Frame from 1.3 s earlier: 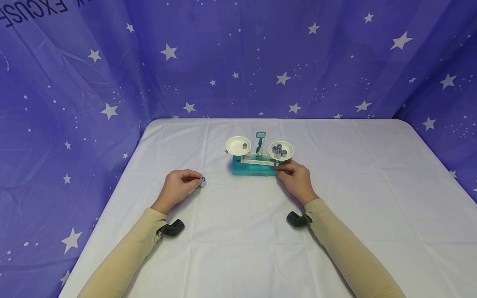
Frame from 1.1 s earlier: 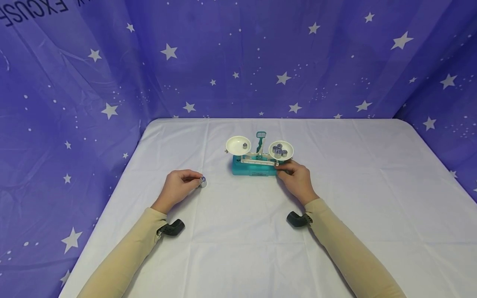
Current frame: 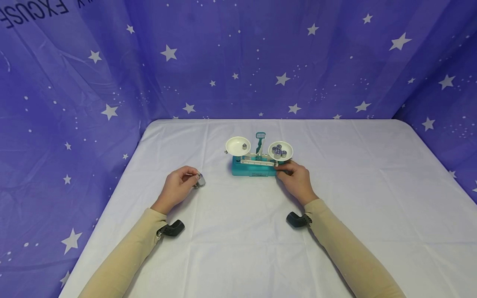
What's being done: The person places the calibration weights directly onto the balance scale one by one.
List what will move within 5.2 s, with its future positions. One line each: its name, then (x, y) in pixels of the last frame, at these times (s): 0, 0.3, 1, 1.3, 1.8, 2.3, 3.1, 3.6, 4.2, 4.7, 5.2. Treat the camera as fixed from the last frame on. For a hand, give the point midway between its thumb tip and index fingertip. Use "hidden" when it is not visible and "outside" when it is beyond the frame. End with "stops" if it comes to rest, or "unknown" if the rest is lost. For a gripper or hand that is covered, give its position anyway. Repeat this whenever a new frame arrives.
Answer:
large silver calibration weight: (200, 180) (199, 179) (200, 176) (200, 165) (204, 154) (218, 146) (236, 140) (239, 140) (241, 140) stops
left hand: (197, 177) (196, 175) (196, 169) (197, 161) (202, 150) (216, 141) (236, 135) (238, 135) stops

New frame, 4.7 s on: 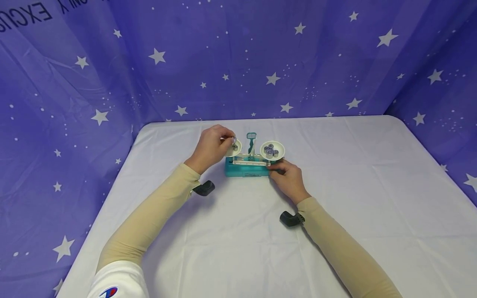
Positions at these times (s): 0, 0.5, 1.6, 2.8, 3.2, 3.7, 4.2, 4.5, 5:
left hand: (232, 137) (232, 138) (231, 138) (179, 151) (181, 167) (183, 181) (184, 186) (186, 187) (187, 188)

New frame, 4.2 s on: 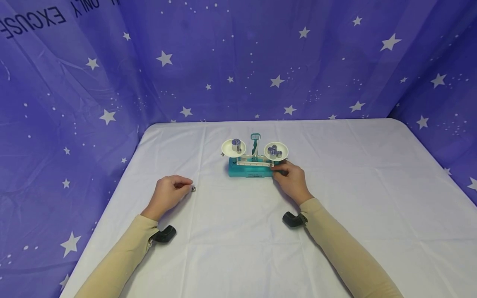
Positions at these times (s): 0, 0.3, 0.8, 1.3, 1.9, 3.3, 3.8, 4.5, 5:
small silver calibration weight: (193, 189) (194, 188) (194, 189) (196, 188) (201, 184) (207, 163) (218, 150) (233, 149) (234, 150)
left hand: (188, 185) (191, 187) (192, 188) (193, 186) (197, 182) (204, 161) (215, 148) (230, 147) (231, 148)

